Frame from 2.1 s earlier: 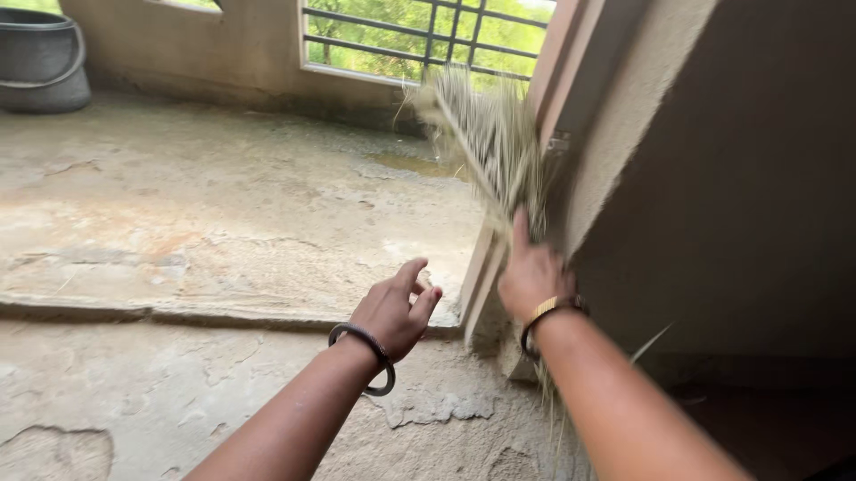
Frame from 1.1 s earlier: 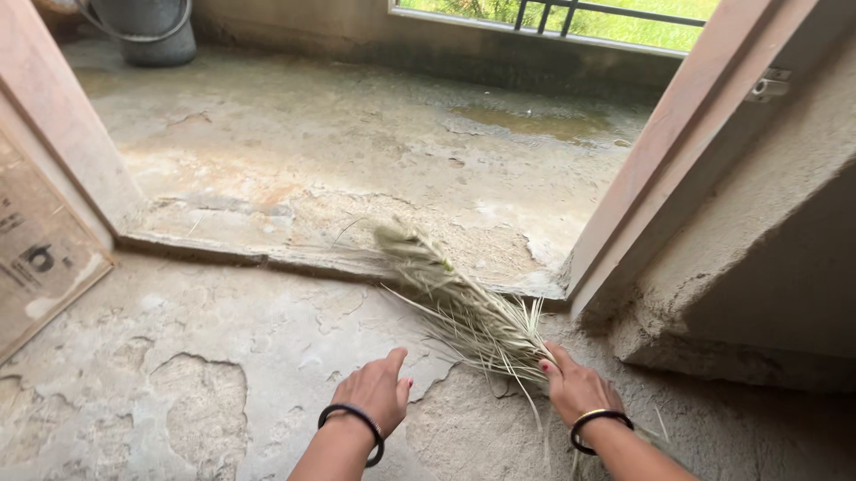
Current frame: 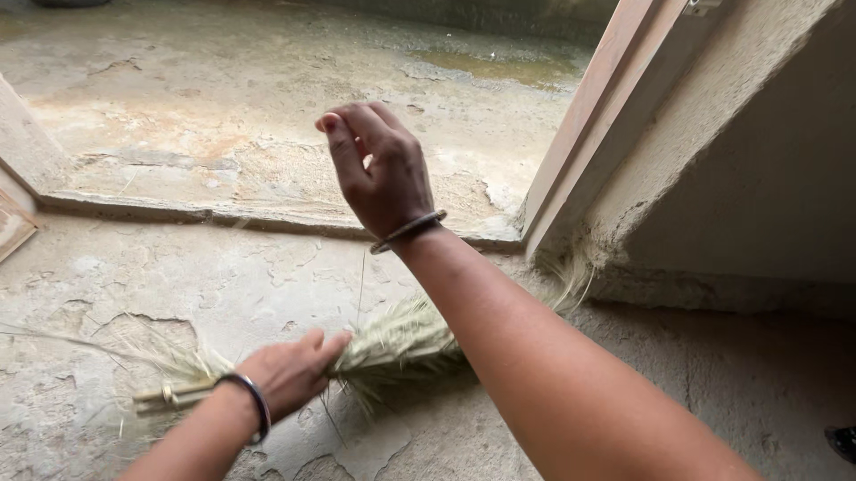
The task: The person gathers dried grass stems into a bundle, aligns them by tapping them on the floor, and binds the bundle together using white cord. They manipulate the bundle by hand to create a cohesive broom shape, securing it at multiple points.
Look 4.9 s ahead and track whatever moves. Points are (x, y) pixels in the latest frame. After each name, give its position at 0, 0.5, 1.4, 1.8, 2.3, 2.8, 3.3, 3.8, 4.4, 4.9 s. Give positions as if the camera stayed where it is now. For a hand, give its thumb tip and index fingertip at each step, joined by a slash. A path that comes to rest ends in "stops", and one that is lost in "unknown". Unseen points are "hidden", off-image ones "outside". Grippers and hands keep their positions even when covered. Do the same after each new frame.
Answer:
dried grass broom bundle: (381, 347) (268, 320) (189, 330) (327, 345) (101, 340) (232, 221) (334, 343) (507, 223) (464, 268) (388, 328)
left hand: (327, 367)/(343, 334) (220, 335)/(243, 316) (131, 356)/(164, 316) (270, 367)/(305, 327) (35, 376)/(61, 350) (256, 256)/(259, 256) (211, 291)/(222, 302) (243, 285)/(246, 297) (297, 296)/(295, 303) (325, 304)/(318, 299)
right hand: (332, 120)/(326, 128) (315, 142)/(309, 151) (278, 201)/(279, 206) (251, 199)/(253, 198) (274, 242)/(273, 237) (235, 257)/(277, 220) (380, 348)/(377, 326) (517, 257)/(519, 235) (502, 287)/(498, 271) (429, 329)/(426, 309)

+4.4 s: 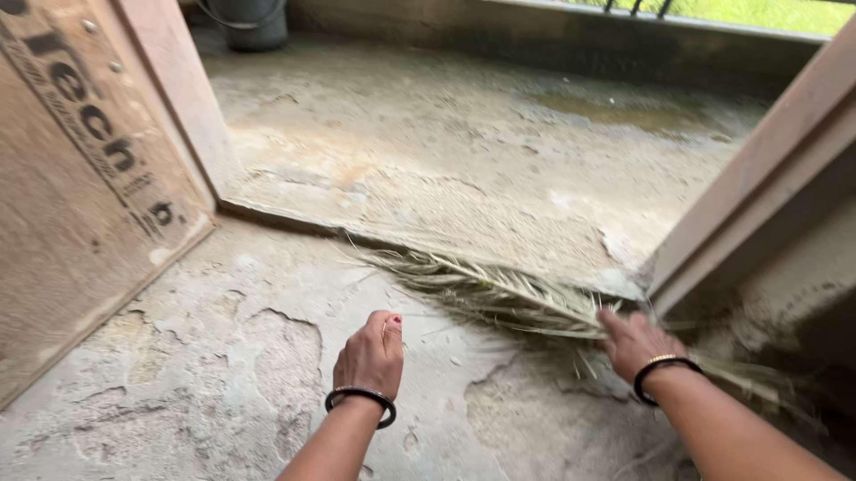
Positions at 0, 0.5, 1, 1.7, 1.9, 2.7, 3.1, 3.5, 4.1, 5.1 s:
dried grass broom bundle: (562, 311) (474, 361) (505, 284) (283, 361) (144, 436) (455, 286) (488, 297) (448, 268) (430, 302) (437, 321)
left hand: (395, 314)/(391, 320) (419, 326)/(412, 320) (376, 320)/(369, 314) (247, 325)/(241, 307) (224, 334)/(218, 308) (363, 307)/(360, 275) (409, 299)/(415, 264) (376, 375)/(368, 306) (394, 367)/(391, 327) (396, 375)/(392, 340)
right hand: (605, 340)/(602, 321) (518, 371)/(516, 349) (533, 323)/(542, 316) (319, 390)/(321, 356) (256, 428)/(241, 404) (489, 314)/(489, 305) (522, 318)/(510, 307) (476, 302)/(471, 266) (455, 358)/(454, 298) (462, 356)/(464, 324)

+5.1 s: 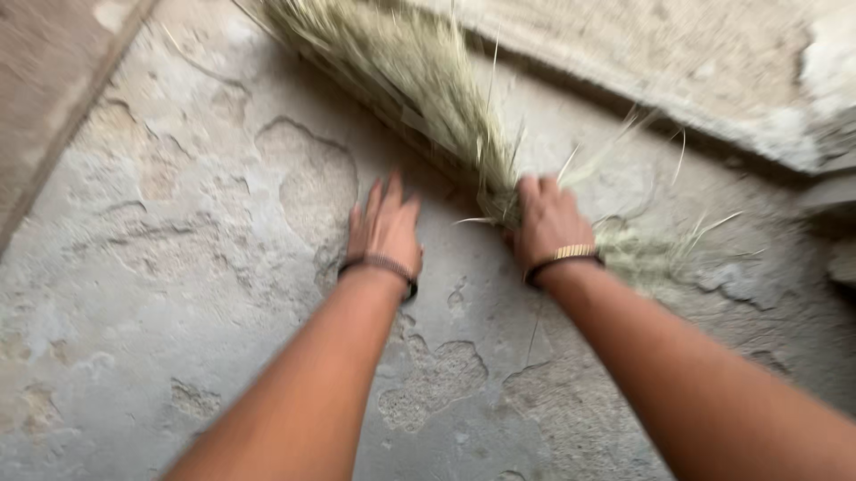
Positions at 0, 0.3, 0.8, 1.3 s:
dried grass broom bundle: (481, 167) (444, 150) hidden hidden
left hand: (408, 241)/(408, 187) (375, 279)/(346, 225) unknown
right hand: (508, 229)/(524, 179) (464, 244)/(493, 177) unknown

